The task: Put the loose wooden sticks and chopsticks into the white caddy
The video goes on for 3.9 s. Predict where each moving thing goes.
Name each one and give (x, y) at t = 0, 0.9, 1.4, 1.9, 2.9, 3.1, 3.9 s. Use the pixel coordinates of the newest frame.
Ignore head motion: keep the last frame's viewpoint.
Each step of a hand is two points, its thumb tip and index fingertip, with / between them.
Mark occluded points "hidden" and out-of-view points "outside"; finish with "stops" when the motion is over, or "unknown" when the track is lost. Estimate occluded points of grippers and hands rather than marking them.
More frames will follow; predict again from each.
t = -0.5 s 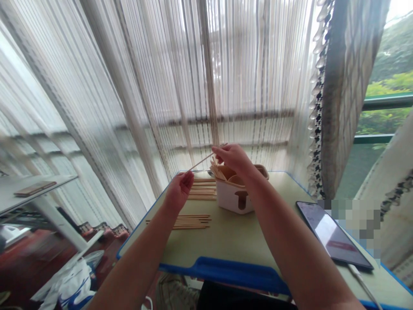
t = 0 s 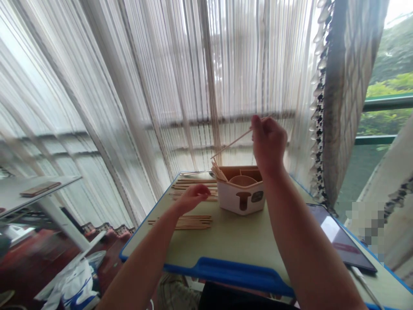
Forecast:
thin wooden stick: (237, 139) (218, 170) hidden hidden hidden hidden hidden
thin wooden stick: hidden hidden hidden (177, 164) (215, 155) (231, 140) (222, 166)
left hand: (206, 196)/(208, 194) (205, 202)/(208, 204) (184, 176)/(183, 169) (166, 171)/(164, 172) (194, 177)/(193, 174) (197, 179)/(193, 176) (204, 207)/(211, 198)
right hand: (254, 118)/(250, 132) (217, 164)/(225, 169) (225, 172)/(225, 163) (214, 157)/(218, 158) (220, 143)/(220, 154) (239, 129)/(233, 139) (223, 174)/(225, 175)

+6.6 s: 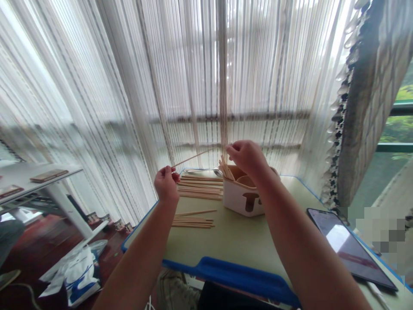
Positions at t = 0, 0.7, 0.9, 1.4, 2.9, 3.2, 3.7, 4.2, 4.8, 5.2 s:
thin wooden stick: (190, 158) (256, 135) (249, 141) (228, 157) hidden hidden hidden hidden hidden hidden
thin wooden stick: hidden hidden hidden hidden (198, 171) (194, 170) (191, 161) (209, 162) (243, 137) (231, 157)
left hand: (170, 165)/(171, 168) (211, 188)/(209, 189) (214, 202)/(212, 204) (209, 211)/(211, 208) (200, 181)/(206, 172) (185, 172)/(183, 168) (181, 170)/(178, 171) (195, 174)/(194, 174) (206, 204)/(211, 203) (201, 212)/(209, 211)
right hand: (229, 147)/(231, 158) (279, 118)/(268, 120) (270, 121)/(263, 124) (229, 149)/(227, 149) (243, 185)/(246, 178) (241, 187)/(242, 180) (242, 189)/(243, 181) (218, 149)/(214, 153) (261, 119)/(251, 125) (233, 147)/(232, 153)

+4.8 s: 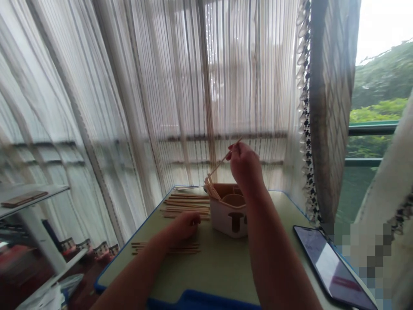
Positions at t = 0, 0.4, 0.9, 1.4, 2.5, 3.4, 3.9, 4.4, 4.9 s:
thin wooden stick: (223, 160) (215, 178) (212, 186) hidden hidden hidden hidden hidden hidden
thin wooden stick: hidden hidden hidden hidden hidden (187, 205) (176, 191) (196, 178) (206, 173)
left hand: (193, 227)/(199, 226) (188, 237)/(196, 234) (190, 238)/(196, 237) (191, 253)/(198, 237) (194, 234)/(198, 228) (196, 210)/(197, 211) (163, 186)/(165, 185) (175, 193)/(175, 188) (192, 201)/(194, 199)
right hand: (237, 144)/(230, 149) (216, 168)/(216, 173) (215, 188)/(218, 192) (214, 179)/(215, 180) (213, 177)/(216, 179) (214, 176)/(216, 178) (213, 176)/(215, 179) (207, 183)/(208, 182) (211, 161)/(210, 168)

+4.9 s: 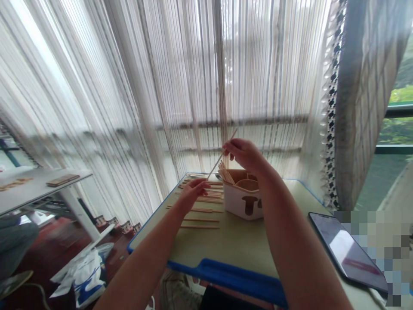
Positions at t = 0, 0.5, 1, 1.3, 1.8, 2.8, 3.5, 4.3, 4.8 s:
thin wooden stick: (221, 156) (223, 163) (229, 171) hidden hidden hidden hidden hidden hidden
thin wooden stick: hidden hidden hidden hidden (202, 191) (191, 167) (205, 168) (256, 135) (229, 175)
left hand: (206, 183)/(208, 182) (214, 203)/(214, 204) (211, 209)/(214, 208) (211, 207)/(213, 209) (208, 191)/(211, 191) (170, 176)/(168, 177) (191, 178)/(189, 178) (214, 204)/(210, 205) (211, 210)/(212, 208)
right hand: (226, 144)/(225, 151) (225, 156)/(227, 163) (228, 178)/(232, 182) (231, 169)/(228, 171) (228, 161)/(226, 162) (228, 164)/(225, 162) (216, 153)/(217, 158) (269, 118)/(264, 125) (228, 171)/(233, 172)

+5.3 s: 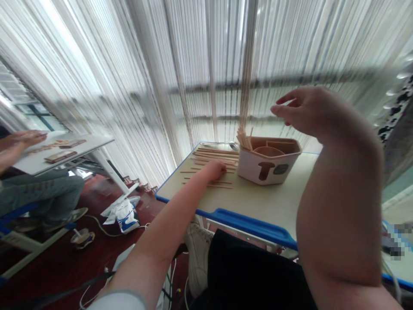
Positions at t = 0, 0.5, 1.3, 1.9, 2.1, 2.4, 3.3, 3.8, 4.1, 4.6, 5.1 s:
thin wooden stick: hidden hidden hidden (216, 177) (218, 178) (216, 179) (214, 169) (212, 165) (214, 165) (215, 166) (219, 115)
left hand: (224, 171)/(226, 173) (221, 174)/(220, 166) (218, 176)/(219, 174) (221, 178)/(222, 177) (221, 178)/(223, 175) (217, 176)/(218, 175) (208, 168)/(209, 159) (208, 161)/(206, 153) (214, 160)/(213, 160) (219, 161)/(219, 161) (219, 108)/(220, 110)
right hand: (269, 110)/(276, 108) (249, 187)/(249, 180) (249, 187)/(251, 186) (239, 186)/(239, 180) (240, 184)/(239, 183) (243, 183)/(242, 185) (251, 181)/(248, 182) (247, 186)/(245, 185) (246, 187)/(244, 186) (256, 185)/(252, 181) (268, 186)/(263, 182)

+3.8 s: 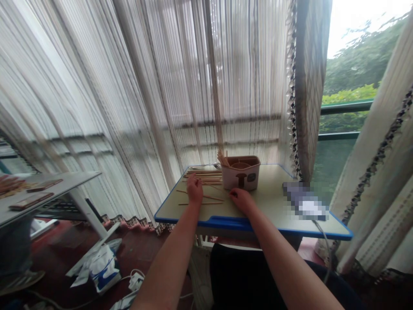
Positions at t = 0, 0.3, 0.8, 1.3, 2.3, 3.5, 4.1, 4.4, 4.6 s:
thin wooden stick: (203, 183) (204, 183) (205, 183) (204, 146) (223, 155) hidden hidden hidden hidden
left hand: (199, 180)/(197, 174) (204, 178)/(203, 178) (207, 178)/(207, 179) (204, 143)/(204, 143) (222, 147)/(222, 148) (204, 163)/(202, 160) (185, 192)/(186, 191) stops
right hand: (231, 195)/(230, 195) (231, 196)/(229, 196) (237, 193)/(234, 191) (245, 192)/(242, 190) (247, 189)/(246, 188) (247, 188)/(248, 186) (250, 188)/(256, 185) stops

